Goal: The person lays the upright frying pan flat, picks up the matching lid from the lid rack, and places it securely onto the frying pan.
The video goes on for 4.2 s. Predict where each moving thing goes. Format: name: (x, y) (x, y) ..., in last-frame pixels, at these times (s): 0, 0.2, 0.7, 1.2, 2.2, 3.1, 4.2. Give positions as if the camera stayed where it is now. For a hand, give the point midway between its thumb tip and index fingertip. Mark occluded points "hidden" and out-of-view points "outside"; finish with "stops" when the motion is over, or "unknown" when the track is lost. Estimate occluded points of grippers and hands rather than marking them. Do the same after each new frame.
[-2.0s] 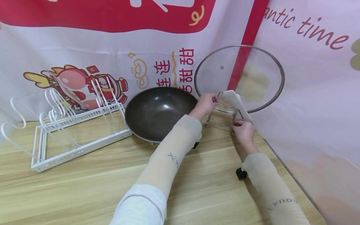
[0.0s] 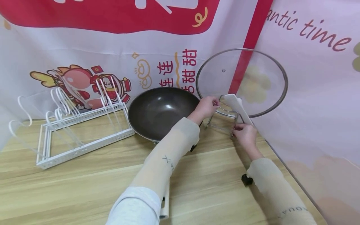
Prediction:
right hand: (230, 128) (230, 128) (229, 129) (231, 129) (238, 117) (233, 106) (231, 105)

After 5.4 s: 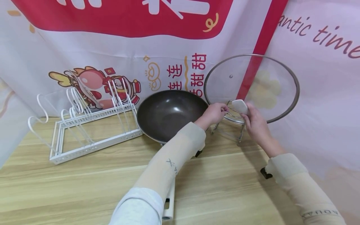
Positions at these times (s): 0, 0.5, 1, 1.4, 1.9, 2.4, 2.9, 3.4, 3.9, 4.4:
glass pan lid with white handle: (251, 90) (252, 89) (252, 89) (253, 87) (255, 84) (257, 81) (259, 78) (261, 76) (261, 73) (261, 70)
right hand: (239, 109) (240, 108) (239, 107) (240, 106) (242, 104) (244, 101) (246, 99) (247, 98) (247, 96) (247, 94)

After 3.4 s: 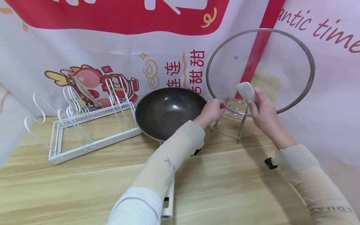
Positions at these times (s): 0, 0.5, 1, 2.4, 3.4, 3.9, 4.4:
glass pan lid with white handle: (260, 72) (260, 69) (260, 66) (259, 58) (249, 52) (241, 53) (232, 56)
left hand: (224, 109) (222, 109) (222, 109) (199, 92) (189, 80) (183, 78) (177, 81)
right hand: (246, 95) (246, 93) (246, 91) (245, 85) (236, 80) (231, 82) (225, 82)

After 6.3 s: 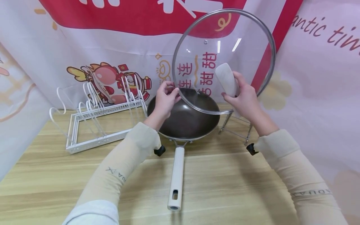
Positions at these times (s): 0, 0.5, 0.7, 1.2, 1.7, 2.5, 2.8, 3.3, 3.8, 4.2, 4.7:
glass pan lid with white handle: (224, 62) (219, 66) (216, 68) (212, 72) (209, 72) (201, 75) (199, 76) (196, 80) (193, 83) (192, 86) (190, 89)
left hand: (175, 87) (173, 91) (171, 92) (170, 95) (167, 97) (162, 101) (161, 102) (159, 105) (156, 107) (156, 109) (155, 111)
right hand: (223, 84) (220, 82) (219, 82) (216, 83) (214, 82) (207, 83) (205, 82) (203, 84) (200, 85) (200, 86) (197, 87)

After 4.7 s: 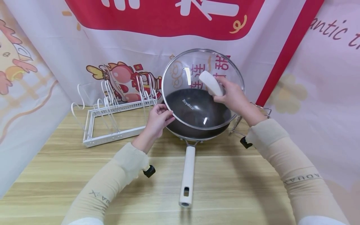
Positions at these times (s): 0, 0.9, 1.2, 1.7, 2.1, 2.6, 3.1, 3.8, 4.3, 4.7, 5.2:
glass pan lid with white handle: (203, 89) (201, 94) (200, 95) (199, 97) (198, 99) (197, 102) (196, 103) (196, 105) stops
left hand: (168, 110) (167, 113) (167, 115) (166, 116) (165, 117) stops
right hand: (210, 88) (208, 91) (208, 91) (206, 93) (205, 93) (205, 95) (204, 94) (203, 96) stops

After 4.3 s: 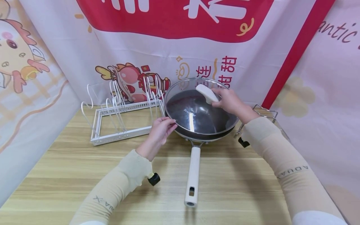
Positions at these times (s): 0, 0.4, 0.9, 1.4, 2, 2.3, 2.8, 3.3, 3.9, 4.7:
glass pan lid with white handle: (201, 106) (201, 106) (201, 109) (201, 110) (201, 112) stops
right hand: (208, 97) (207, 98) (207, 99) (207, 101) (207, 102) (206, 103) (206, 104) stops

